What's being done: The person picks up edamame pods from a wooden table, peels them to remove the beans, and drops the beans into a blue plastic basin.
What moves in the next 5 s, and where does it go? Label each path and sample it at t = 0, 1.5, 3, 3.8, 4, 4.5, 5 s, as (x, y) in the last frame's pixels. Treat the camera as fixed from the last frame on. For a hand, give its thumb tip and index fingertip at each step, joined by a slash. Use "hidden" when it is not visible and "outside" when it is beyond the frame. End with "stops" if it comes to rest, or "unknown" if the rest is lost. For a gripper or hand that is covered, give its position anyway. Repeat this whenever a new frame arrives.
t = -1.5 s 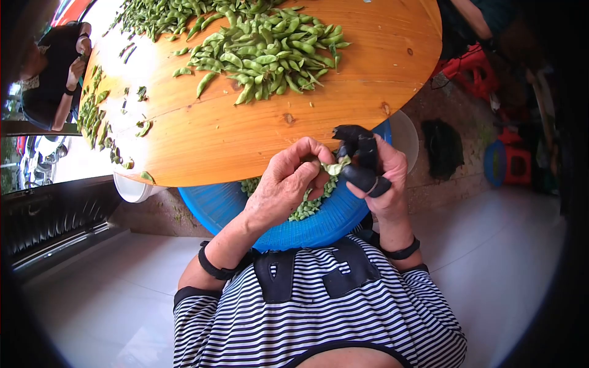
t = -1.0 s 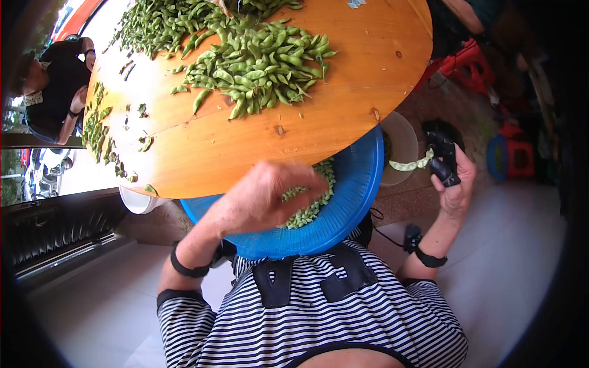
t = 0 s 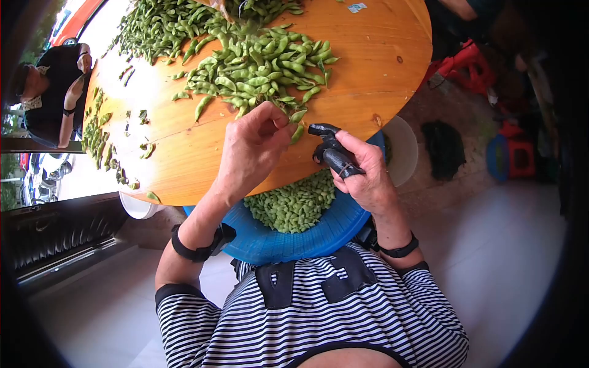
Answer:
green edamame pod: (298, 132) (298, 132) (313, 173) (303, 165) (309, 162) (297, 166) (306, 165)
left hand: (291, 132)/(285, 131) (395, 187)/(401, 171) (307, 174)/(307, 177) (297, 169)/(311, 162) (305, 168)/(309, 163) (304, 173)/(302, 178) (304, 161)/(314, 173)
right hand: (333, 165)/(321, 147) (446, 170)/(448, 156) (349, 190)/(329, 176) (327, 190)/(317, 163) (333, 188)/(323, 163) (332, 188)/(311, 170) (341, 184)/(321, 166)

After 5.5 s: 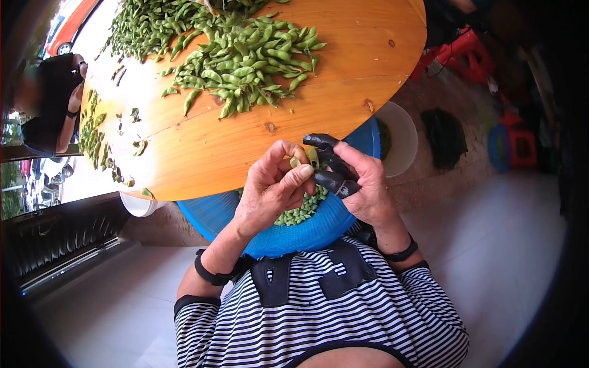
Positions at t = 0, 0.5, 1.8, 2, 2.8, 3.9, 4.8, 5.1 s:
green edamame pod: (309, 157) (310, 163) (312, 153) (311, 159) (373, 142) hidden hidden hidden
green edamame pod: (298, 81) (298, 81) (298, 81) (298, 81) (298, 81) (292, 134) (296, 157) (284, 159)
left hand: (307, 165)/(305, 165) (293, 156)/(302, 172) (301, 160)/(307, 170) (294, 161)/(300, 176) (321, 223)/(321, 217) (286, 145)/(289, 145) (283, 159)/(290, 171) (278, 159)/(296, 157)
right hand: (323, 175)/(316, 141) (321, 180)/(317, 151) (317, 170)/(318, 135) (325, 169)/(316, 139) (380, 163)/(379, 117) (322, 160)/(300, 137) (329, 184)/(307, 163) (311, 202)/(294, 172)

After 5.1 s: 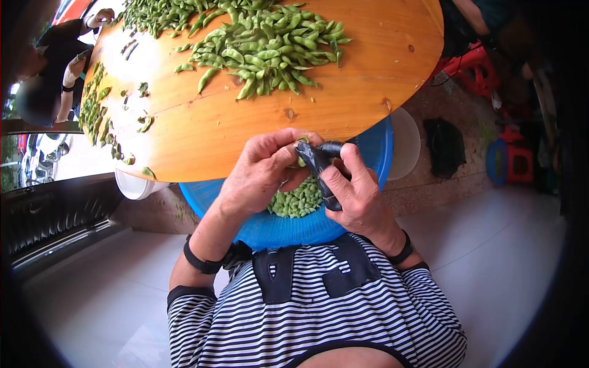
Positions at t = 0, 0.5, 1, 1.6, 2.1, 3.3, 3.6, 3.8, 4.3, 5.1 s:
green edamame pod: (303, 147) (311, 163) (317, 159) (317, 153) (435, 127) hidden hidden hidden hidden hidden
green edamame pod: hidden hidden hidden hidden hidden hidden hidden hidden (349, 60) (330, 108)
left hand: (302, 145)/(319, 145) (306, 151)/(322, 147) (308, 153)/(326, 145) (324, 161)/(340, 146) (290, 191)/(296, 186) (421, 172)/(411, 150) (446, 190)/(446, 168) (371, 96)/(378, 78) (344, 63)/(344, 55) (321, 111)/(317, 111)
right hand: (326, 193)/(316, 160) (332, 191)/(321, 164) (338, 185)/(330, 159) (337, 183)/(329, 155) (441, 159)/(449, 136) (457, 160)/(460, 145) (448, 136)/(458, 121) (441, 143)/(447, 125) (433, 132)/(433, 110) (364, 142)/(338, 119)

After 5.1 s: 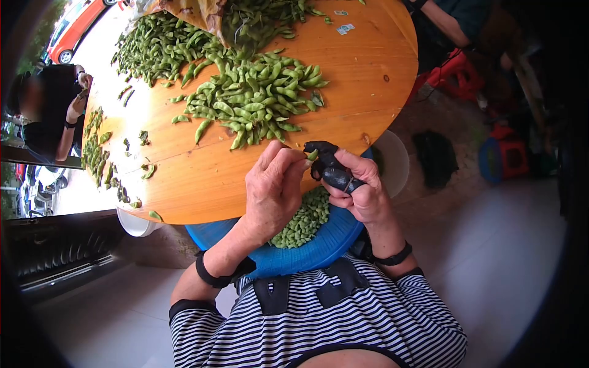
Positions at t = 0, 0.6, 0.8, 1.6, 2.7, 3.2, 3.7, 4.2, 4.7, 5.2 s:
green edamame pod: (311, 155) (304, 173) (301, 178) (308, 183) hidden hidden hidden hidden hidden hidden
green edamame pod: hidden hidden hidden hidden hidden hidden (312, 151) (311, 166) (311, 173) (304, 171)
left hand: (303, 159)/(300, 160) (292, 165)/(298, 181) (287, 167)/(295, 184) (303, 193)/(314, 186) (358, 156)/(371, 145) (302, 123)/(306, 113) (310, 159)/(304, 150) (301, 173)/(299, 174) (311, 188)/(301, 178) (298, 177)/(301, 180)
right hand: (343, 181)/(319, 164) (338, 172)/(314, 168) (338, 182)/(311, 172) (338, 205)/(326, 182) (448, 163)/(449, 147) (389, 159)/(383, 142) (340, 174)/(320, 160) (339, 180)/(316, 164) (331, 199)/(316, 181) (331, 192)/(315, 180)

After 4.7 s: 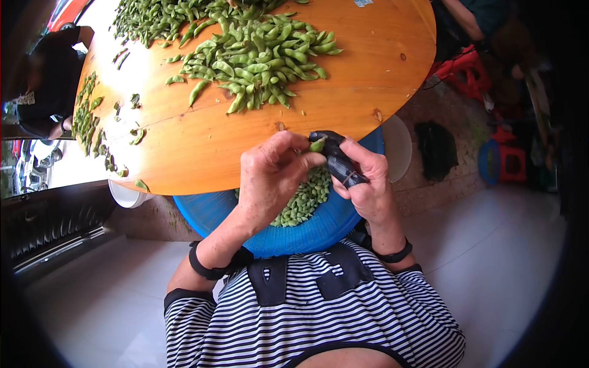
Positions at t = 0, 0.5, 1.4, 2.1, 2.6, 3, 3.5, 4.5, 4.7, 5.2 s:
green edamame pod: (318, 145) (309, 142) (310, 146) (323, 150) (310, 152) (302, 157) hidden hidden hidden hidden
green edamame pod: hidden hidden hidden hidden hidden hidden (286, 97) (315, 114) (318, 113) (325, 138)
left hand: (316, 163)/(305, 150) (303, 148)/(305, 152) (309, 146)/(322, 144) (317, 163)/(309, 169) (314, 169)/(302, 162) (300, 162)/(317, 154) (265, 99)/(282, 87) (293, 113)/(296, 112) (297, 118)/(300, 116) (327, 148)/(324, 145)
right hand: (338, 177)/(323, 155) (338, 169)/(321, 153) (336, 174)/(329, 150) (352, 171)/(329, 154) (335, 184)/(322, 165) (334, 185)/(322, 166) (436, 174)/(437, 156) (346, 144)/(331, 137) (348, 143)/(336, 132) (357, 163)/(339, 150)

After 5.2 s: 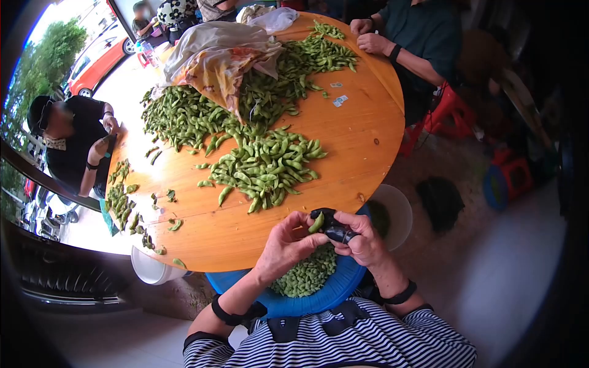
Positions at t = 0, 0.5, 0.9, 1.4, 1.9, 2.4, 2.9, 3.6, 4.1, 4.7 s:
green edamame pod: (317, 223) (305, 221) (297, 218) (399, 201) hidden hidden hidden hidden hidden hidden
green edamame pod: (253, 205) (253, 205) (253, 205) (253, 205) (253, 205) (273, 212) (295, 218) (307, 227) (308, 238) (304, 238)
left hand: (318, 229)/(318, 227) (298, 222)/(305, 232) (296, 225)/(307, 217) (306, 291)/(314, 282) (245, 232)/(249, 224) (251, 207)/(250, 199) (292, 229)/(291, 219) (302, 234)/(299, 232) (308, 241)/(303, 247) (305, 246)/(313, 246)
right hand: (342, 235)/(327, 229) (326, 241)/(318, 228) (316, 250)/(310, 227) (408, 219)/(407, 207) (301, 257)/(282, 240) (398, 204)/(399, 183) (329, 237)/(313, 215) (332, 243)/(319, 226) (337, 242)/(317, 240) (329, 257)/(317, 235)

